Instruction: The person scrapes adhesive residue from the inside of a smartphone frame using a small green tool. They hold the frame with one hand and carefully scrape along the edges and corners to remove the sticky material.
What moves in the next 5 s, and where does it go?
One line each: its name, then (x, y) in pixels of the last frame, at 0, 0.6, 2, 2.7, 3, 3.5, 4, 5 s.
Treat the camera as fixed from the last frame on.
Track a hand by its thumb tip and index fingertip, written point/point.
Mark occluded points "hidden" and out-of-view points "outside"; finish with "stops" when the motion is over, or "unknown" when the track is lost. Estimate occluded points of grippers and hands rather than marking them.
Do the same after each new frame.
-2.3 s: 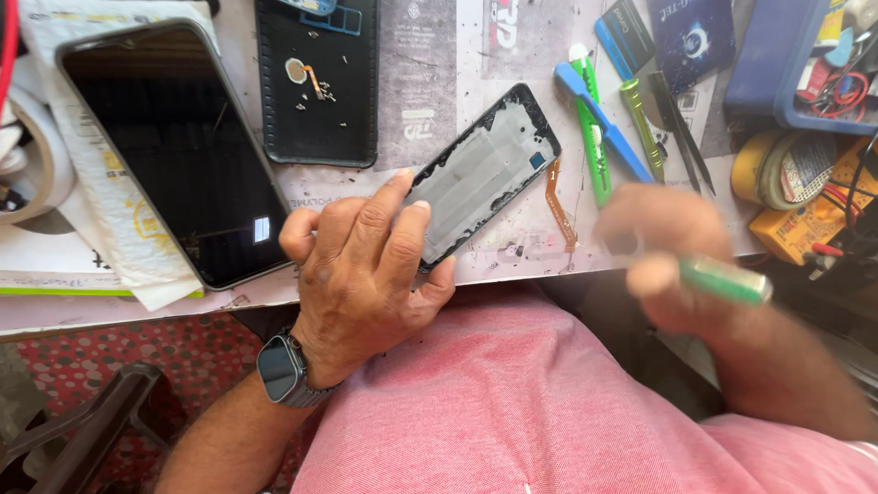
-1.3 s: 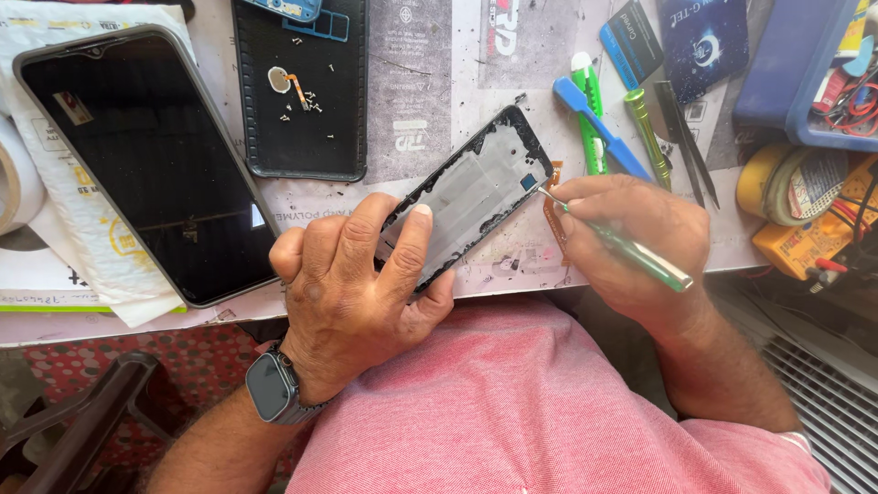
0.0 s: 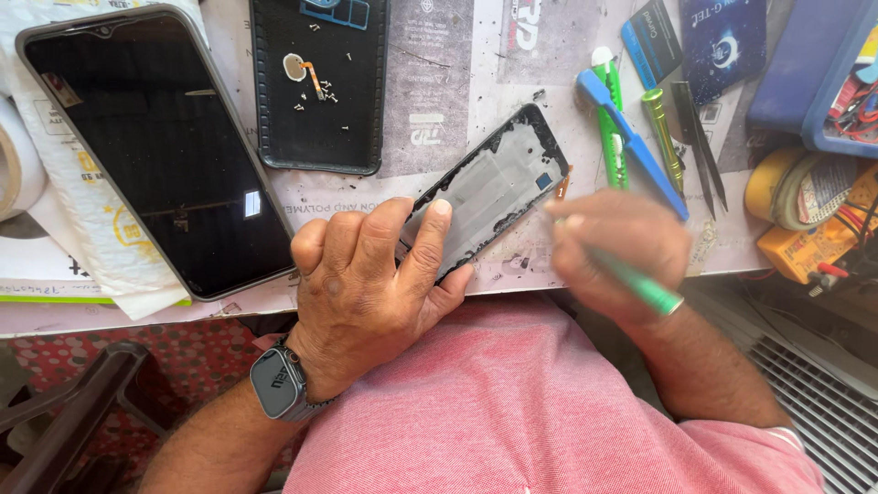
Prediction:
small green screwdriver: (617, 269) (627, 261) (631, 260) (609, 271) (643, 225) (612, 245) (625, 235) (693, 249)
right hand: (557, 226)/(580, 213) (558, 230)/(575, 221) (560, 226)/(585, 227) (565, 220)/(578, 228) (571, 210)/(583, 219) (553, 223)/(573, 222) (559, 217)/(576, 217) (607, 229)/(585, 220)

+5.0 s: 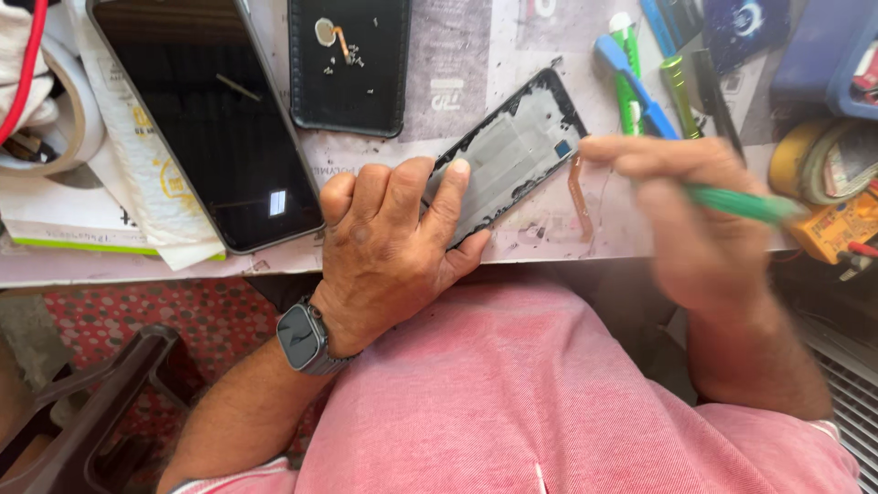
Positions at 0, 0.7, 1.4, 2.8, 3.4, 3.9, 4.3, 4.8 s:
smartphone frame with adhesive residue: (498, 161) (496, 159) (499, 158) (499, 154) (503, 145) stops
small green screwdriver: (707, 196) (537, 218) (624, 243) (628, 157) (604, 169) (613, 146) (591, 155) (567, 163)
left hand: (482, 234)/(458, 165) (484, 235)/(457, 163) (481, 236)/(457, 164) (474, 239)/(468, 163) (453, 241)/(463, 154) (456, 244)/(463, 152) (455, 240)/(461, 152) (453, 237)/(460, 147)
right hand: (620, 184)/(598, 175) (553, 209)/(549, 180) (638, 287)/(605, 269) (572, 169)/(595, 157) (554, 171)/(576, 165) (551, 169)/(573, 159) (545, 168)/(569, 156) (522, 184)/(547, 167)

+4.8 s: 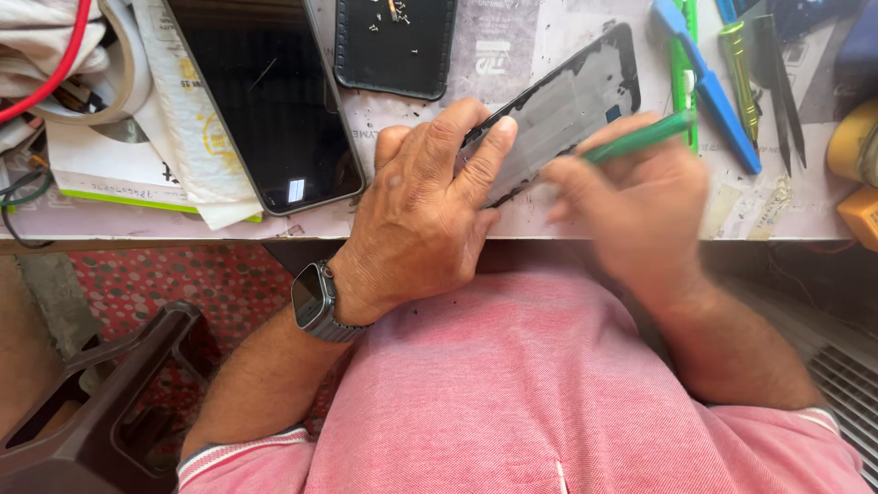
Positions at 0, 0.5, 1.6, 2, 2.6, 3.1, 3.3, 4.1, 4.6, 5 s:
small green screwdriver: (617, 147) (640, 137) (626, 139) (612, 147) (589, 158) (586, 166) (592, 167) (613, 154) stops
left hand: (491, 215)/(511, 119) (473, 211)/(510, 117) (480, 210)/(511, 116) (481, 207)/(511, 117) (464, 196)/(510, 113) (464, 195)/(508, 110) (466, 198)/(508, 113) stops
right hand: (567, 166)/(595, 150) (566, 159)/(594, 140) (561, 162)/(590, 144) (553, 167)/(581, 146) (546, 170)/(571, 151) (539, 176)/(566, 159) (540, 179)/(568, 160) (549, 177)/(576, 161) (548, 170)/(577, 157) (557, 169)/(589, 157)

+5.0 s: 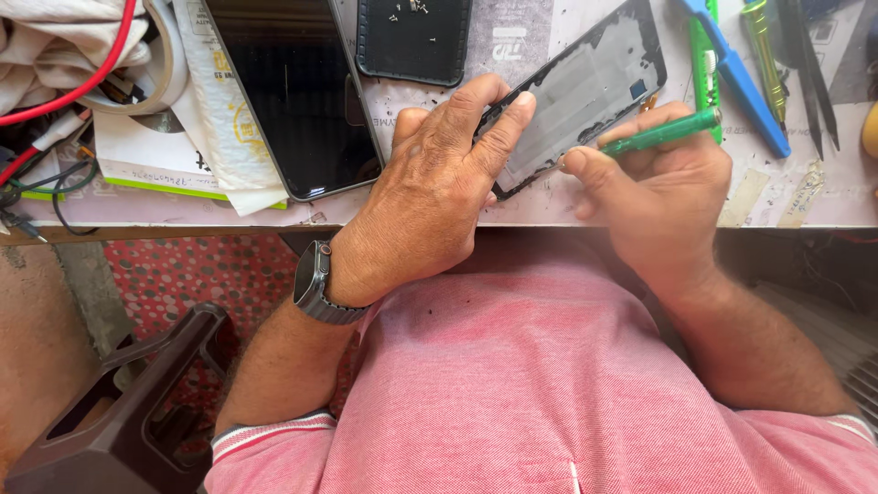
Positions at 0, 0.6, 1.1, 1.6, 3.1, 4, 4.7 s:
smartphone frame with adhesive residue: (571, 97) (573, 99) (575, 97) (577, 100) (569, 100) (593, 96) (580, 95)
small green screwdriver: (637, 141) (612, 165) (607, 169) (601, 178) (588, 249) (592, 266) (590, 260)
left hand: (489, 193)/(526, 101) (490, 193)/(528, 102) (490, 190)/(531, 100) (490, 190)/(530, 100) (502, 177)/(530, 97) (535, 159)/(556, 105) (529, 155)/(545, 102)
right hand: (575, 160)/(608, 147) (562, 173)/(599, 164) (550, 181)/(583, 175) (544, 184)/(581, 177) (543, 223)/(579, 214) (539, 230)/(576, 230) (537, 229)/(574, 230)

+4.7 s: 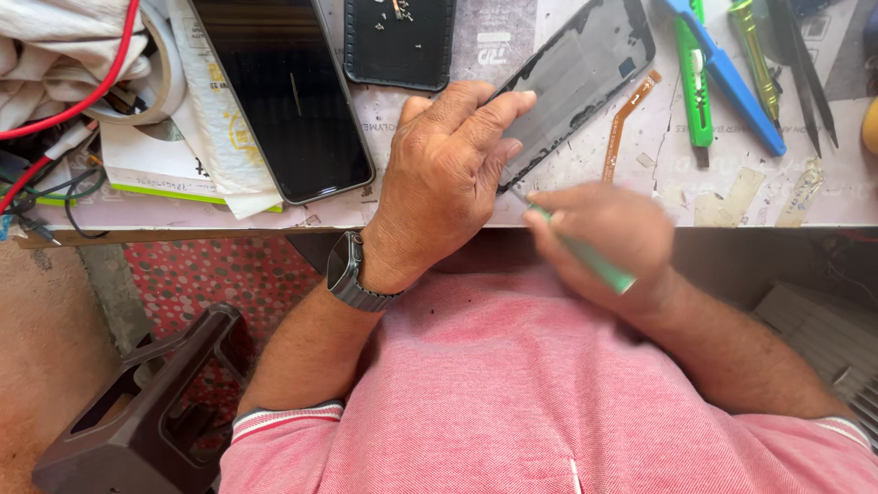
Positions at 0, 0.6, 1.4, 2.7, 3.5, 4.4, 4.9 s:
small green screwdriver: (579, 248) (574, 249) (599, 231) (584, 242) (611, 230) (528, 228) (572, 278)
right hand: (528, 220)/(562, 220) (527, 217)/(560, 213) (542, 208)/(570, 207) (537, 201)/(570, 198) (548, 194)/(585, 187) (542, 199)/(535, 182) (551, 248)/(565, 235)

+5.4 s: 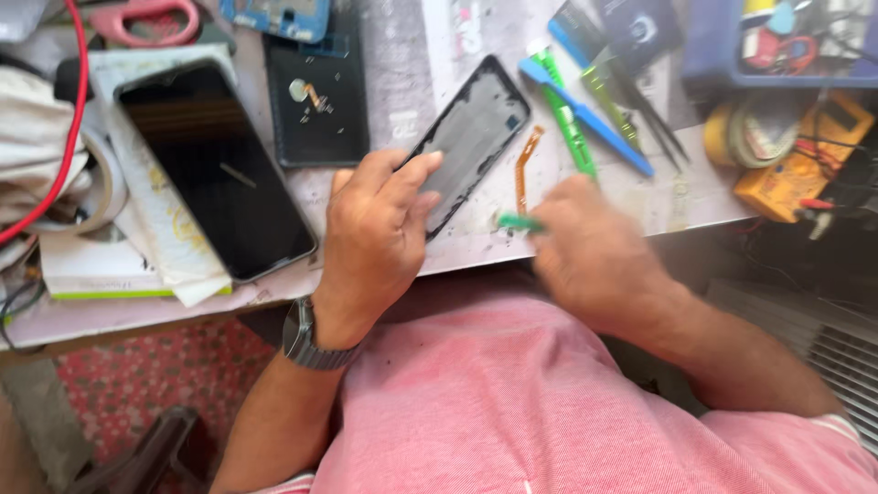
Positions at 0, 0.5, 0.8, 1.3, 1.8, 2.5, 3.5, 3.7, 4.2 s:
smartphone frame with adhesive residue: (464, 145) (454, 153) (455, 145) (442, 157) (408, 140) (429, 152) (423, 146) (428, 147) (440, 162)
small green screwdriver: (532, 225) (583, 203) stops
left hand: (435, 195)/(440, 152) (413, 193)/(426, 160) (396, 183)/(398, 155) (453, 195)/(474, 137) (430, 181)/(462, 129) (454, 190)/(481, 146) (434, 183)/(465, 140) (440, 180)/(471, 136) (445, 183)/(469, 146)
right hand: (531, 247)/(528, 220) (462, 233)/(455, 221) (494, 209)/(492, 186) (490, 203)/(470, 193) (481, 196)/(486, 181) (479, 192)/(494, 187) (484, 196)/(488, 192) (567, 153)/(573, 146) (592, 153)/(605, 137)

